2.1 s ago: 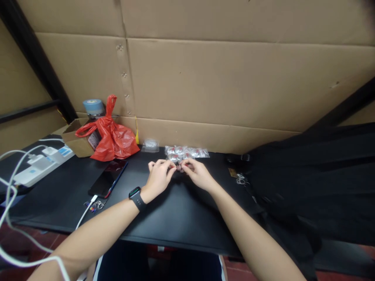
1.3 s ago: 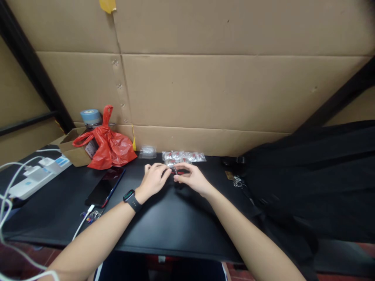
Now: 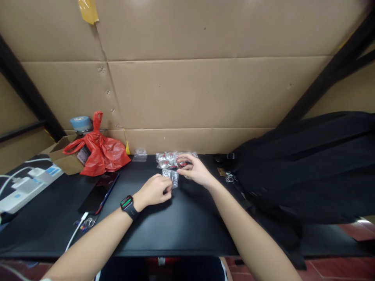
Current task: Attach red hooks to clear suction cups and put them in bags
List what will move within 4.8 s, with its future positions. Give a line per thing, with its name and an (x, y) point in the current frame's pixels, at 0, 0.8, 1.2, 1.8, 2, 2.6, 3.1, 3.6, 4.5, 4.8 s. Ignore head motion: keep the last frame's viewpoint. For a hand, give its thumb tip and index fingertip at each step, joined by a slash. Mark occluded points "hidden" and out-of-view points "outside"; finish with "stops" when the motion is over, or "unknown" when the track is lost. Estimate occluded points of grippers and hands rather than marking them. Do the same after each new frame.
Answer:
clear suction cups with red hooks: (182, 165) (181, 182) (177, 182) (175, 174) (172, 174) (170, 178) (171, 177) (168, 177) (191, 164) (191, 164)
small clear plastic bag: (171, 177) (168, 176) (168, 177) (171, 180) (170, 181) (172, 184) (171, 177) (167, 178) (191, 164) (191, 164)
small red hook: hidden hidden hidden hidden hidden hidden (159, 192) (159, 191) (159, 190) (161, 184)
left hand: (170, 191)/(169, 193) (173, 199)/(178, 192) (172, 200)/(178, 196) (171, 203)/(177, 197) (164, 195)/(171, 196) (164, 188)/(165, 183) (164, 179)/(162, 185) (166, 183)/(168, 177) (161, 191)/(159, 190) (163, 182)/(161, 184)
right hand: (177, 171)/(178, 159) (181, 191)/(179, 182) (180, 192)/(174, 183) (175, 178)/(175, 172) (174, 180)/(173, 175) (175, 182)/(174, 182) (176, 178)/(179, 181) (173, 182)/(169, 176) (197, 165)/(197, 160) (188, 180)/(186, 172)

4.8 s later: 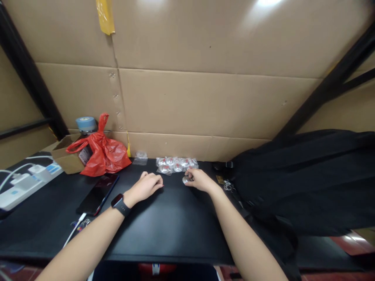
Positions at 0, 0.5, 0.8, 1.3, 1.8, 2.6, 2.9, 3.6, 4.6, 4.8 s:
clear suction cup: (187, 180) (179, 177) (167, 179) (165, 177) (165, 179) (165, 185) stops
clear suction cup: hidden hidden hidden hidden hidden hidden (188, 182) (186, 185) (181, 190) (176, 192)
small red hook: (160, 188) (163, 179) (163, 179) (165, 177) (166, 178) (166, 183) stops
small red hook: hidden hidden hidden hidden hidden hidden (149, 189) (154, 181) (156, 179) (157, 180)
left hand: (163, 186)/(161, 188) (164, 180)/(163, 181) (166, 179)/(166, 180) (163, 178)/(164, 178) (163, 175)/(166, 173) (151, 191)/(149, 189) (148, 190)/(147, 189) (154, 181)/(153, 181) (156, 178)/(155, 179) (156, 178)/(155, 179)
right hand: (187, 186)/(186, 178) (179, 184)/(178, 173) (168, 186)/(167, 175) (164, 184)/(167, 177) (169, 178)/(169, 181) (172, 180)/(172, 181) (189, 187)/(186, 178) (188, 191)/(184, 182) (186, 196)/(180, 186) (181, 198)/(177, 189)

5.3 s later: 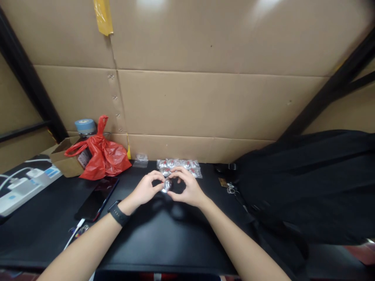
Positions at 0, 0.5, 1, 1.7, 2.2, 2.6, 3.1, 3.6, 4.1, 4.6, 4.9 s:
small clear plastic bag: (141, 162) (141, 162) (141, 162) (141, 162) (141, 162) (141, 162) (141, 162) (142, 166) (148, 174) (161, 184) (163, 186)
clear suction cup: (166, 189) (166, 189) (166, 189) (165, 189) (167, 186) (167, 183) (168, 184) (171, 183) (175, 183) (178, 191) (177, 189)
clear suction cup: (167, 185) (164, 179) (166, 181) (161, 182) (158, 181) (164, 182) (167, 184) (170, 183) (173, 183) (177, 192) (176, 190)
small red hook: hidden hidden hidden hidden (168, 184) (170, 183) (173, 185) (175, 183) (177, 184) (178, 189) (176, 187)
small red hook: (163, 183) (163, 180) (165, 181) (160, 184) (155, 181) (161, 181) (163, 185) (167, 183) (172, 182) hidden hidden
left hand: (167, 184)/(167, 185) (166, 182)/(166, 183) (163, 180)/(164, 181) (161, 184)/(162, 185) (156, 182)/(157, 183) (165, 182)/(165, 184) (164, 186)/(164, 182) (149, 182)/(147, 179) (152, 192)/(154, 186) (160, 208)/(171, 200) (162, 209)/(172, 201)
right hand: (170, 194)/(169, 180) (165, 188)/(165, 176) (167, 181)/(167, 183) (167, 184)/(165, 180) (167, 184)/(167, 186) (168, 182)/(170, 181) (166, 192)/(167, 178) (169, 190)/(170, 178) (172, 191)/(171, 179) (175, 199)/(174, 189) (175, 198)/(174, 189)

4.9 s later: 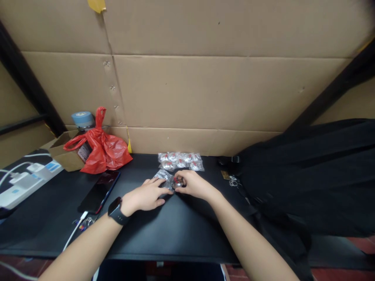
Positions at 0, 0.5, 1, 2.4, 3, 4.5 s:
small clear plastic bag: (165, 180) (165, 179) (165, 180) (168, 186) (167, 175) (184, 167)
clear suction cup: (179, 182) (174, 182) (172, 185) (166, 176) (167, 174) (184, 167)
clear suction cup: (178, 183) (174, 183) (172, 186) (166, 177) (167, 174) (184, 167)
left hand: (163, 202)/(174, 194) (162, 202)/(175, 195) (161, 203)/(174, 197) (158, 191)/(162, 182) (159, 180)/(159, 181) (159, 180)/(160, 174)
right hand: (177, 191)/(175, 182) (175, 185)/(175, 186) (177, 191)/(178, 193) (174, 183)/(167, 181) (170, 184)/(169, 181) (192, 167)/(194, 163)

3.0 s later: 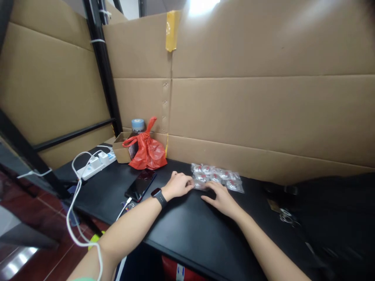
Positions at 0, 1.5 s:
small clear plastic bag: (200, 184) (218, 182)
clear suction cup: (200, 184) (218, 182)
clear suction cup: (200, 184) (218, 182)
right hand: (204, 195)/(202, 191) (228, 183)/(231, 180)

